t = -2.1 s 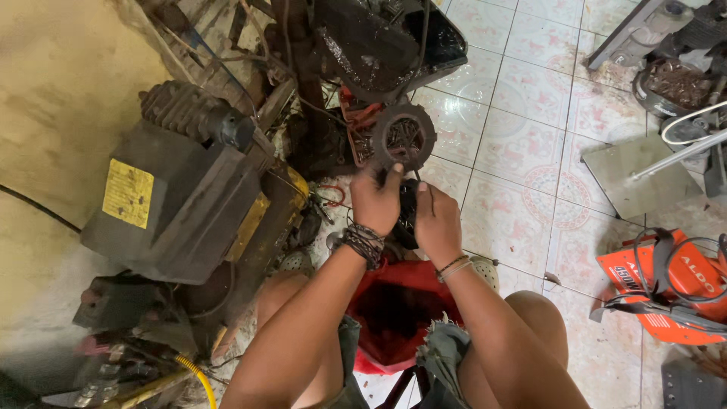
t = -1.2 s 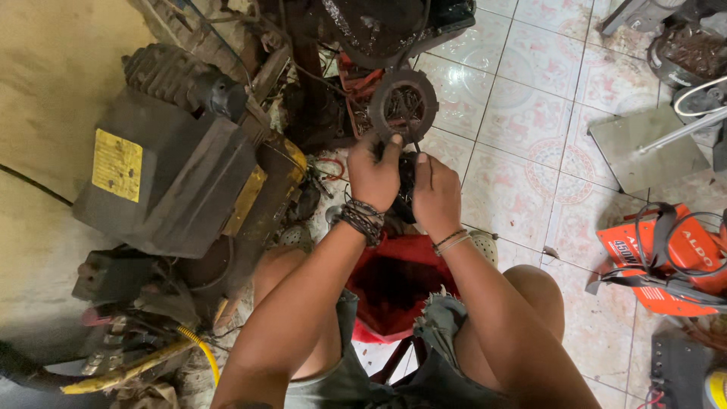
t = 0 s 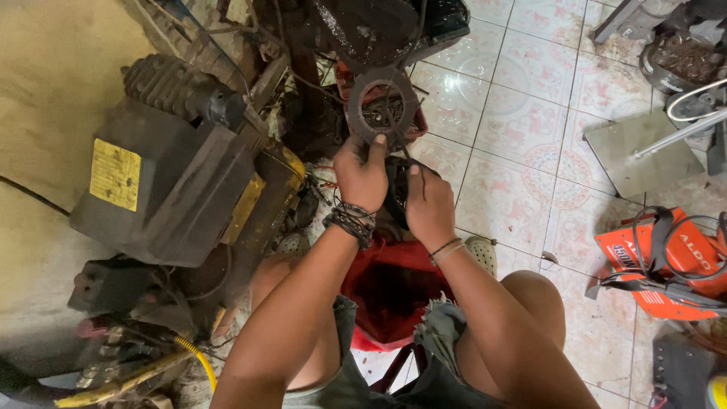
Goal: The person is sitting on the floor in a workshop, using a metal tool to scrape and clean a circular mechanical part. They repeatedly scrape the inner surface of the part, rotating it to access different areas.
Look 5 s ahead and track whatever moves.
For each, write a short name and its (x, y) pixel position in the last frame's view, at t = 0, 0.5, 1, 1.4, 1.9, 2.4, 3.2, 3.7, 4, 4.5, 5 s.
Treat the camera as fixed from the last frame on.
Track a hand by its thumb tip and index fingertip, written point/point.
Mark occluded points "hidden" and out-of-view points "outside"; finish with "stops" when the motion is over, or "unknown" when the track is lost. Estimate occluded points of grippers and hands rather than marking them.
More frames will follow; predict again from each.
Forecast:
dark ring-shaped clutch plate: (382, 106) (404, 122) (399, 115) (322, 81) (392, 106) (377, 100) (367, 98) (391, 113) (397, 118) (332, 88) (391, 103)
left hand: (378, 137)/(381, 141) (393, 142)/(399, 144) (390, 140)/(392, 145) (323, 116)/(327, 110) (370, 126)/(377, 125) (369, 128)/(376, 130) (360, 128)/(366, 124) (385, 138)/(390, 144) (388, 143)/(393, 145) (332, 119)/(337, 115) (376, 131)/(383, 130)
right hand: (421, 165)/(410, 196) (429, 161)/(410, 187) (423, 164)/(411, 186) (411, 170)/(403, 197) (437, 159)/(416, 182) (424, 167)/(406, 186) (417, 169)/(403, 195) (423, 164)/(411, 189) (422, 163)/(407, 188) (417, 173)/(409, 196) (435, 164)/(414, 184)

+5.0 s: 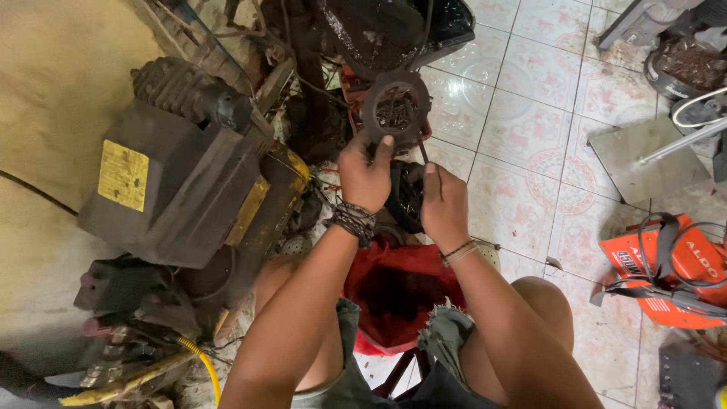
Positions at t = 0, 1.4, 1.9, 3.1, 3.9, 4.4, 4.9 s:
dark ring-shaped clutch plate: (396, 107) (408, 123) (415, 129) (404, 111) (395, 110) stops
left hand: (382, 134)/(388, 133) (398, 151)/(402, 153) (402, 151)/(406, 154) (384, 133)/(389, 125) (383, 138)/(389, 137) stops

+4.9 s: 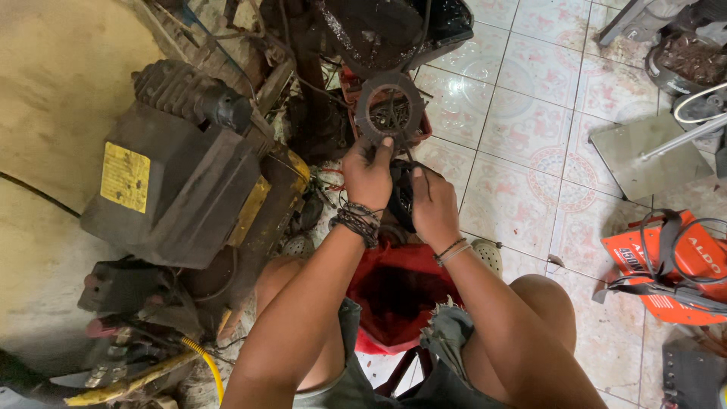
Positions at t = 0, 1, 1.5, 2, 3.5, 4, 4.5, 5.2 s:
dark ring-shaped clutch plate: (390, 109) (405, 117) (360, 91) (389, 109) (355, 96) (387, 109) (400, 113) (419, 142)
thin metal hacksaw blade: (411, 160) (416, 160) (416, 159) (417, 160) (412, 166) (424, 163) (444, 151) (473, 157)
left hand: (384, 139)/(388, 139) (396, 147)/(398, 144) (355, 125)/(363, 126) (382, 132)/(388, 132) (348, 129)/(357, 132) (378, 132)/(387, 131) (392, 142)/(398, 139) (388, 147)/(396, 149)
right hand: (425, 168)/(412, 198) (430, 165)/(411, 194) (429, 171)/(408, 188) (432, 169)/(411, 187) (423, 175)/(417, 200) (436, 170)/(413, 187) (442, 161)/(427, 159) (454, 155)/(445, 164)

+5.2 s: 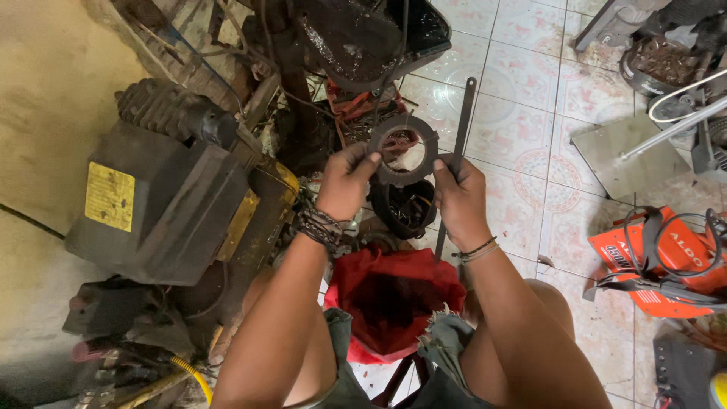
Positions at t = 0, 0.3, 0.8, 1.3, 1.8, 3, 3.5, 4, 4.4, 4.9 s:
dark ring-shaped clutch plate: (403, 150) (390, 141) (379, 133) (388, 139) (397, 145) (361, 125) (386, 134) (372, 128) (371, 129) (383, 136)
thin metal hacksaw blade: (457, 162) (430, 162) (421, 169) (423, 170) (426, 173) (431, 170) (435, 166) (430, 169) (424, 171) (423, 173)
left hand: (374, 156)/(381, 157) (362, 148)/(371, 153) (347, 142)/(362, 148) (359, 145)/(372, 151) (369, 149)/(381, 157) (333, 138)/(347, 142) (353, 143)/(368, 151) (341, 142)/(357, 144) (340, 141)/(357, 142) (355, 144)/(370, 152)
right hand: (438, 161)/(430, 170) (439, 168)/(425, 181) (431, 168)/(428, 204) (433, 170)/(429, 200) (433, 173)/(431, 201) (442, 171)/(441, 203) (446, 171)/(442, 196) (448, 171)/(431, 180) (435, 176)/(425, 182) (430, 178)/(427, 198)

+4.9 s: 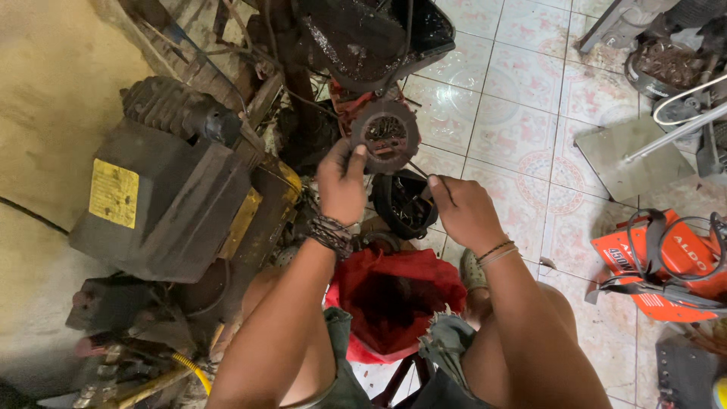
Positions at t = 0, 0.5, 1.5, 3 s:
dark ring-shaped clutch plate: (385, 136) (382, 134) (348, 118) (374, 128)
left hand: (358, 144)/(372, 152) (353, 145)/(367, 152) (322, 133)/(336, 133) (341, 141)/(357, 143)

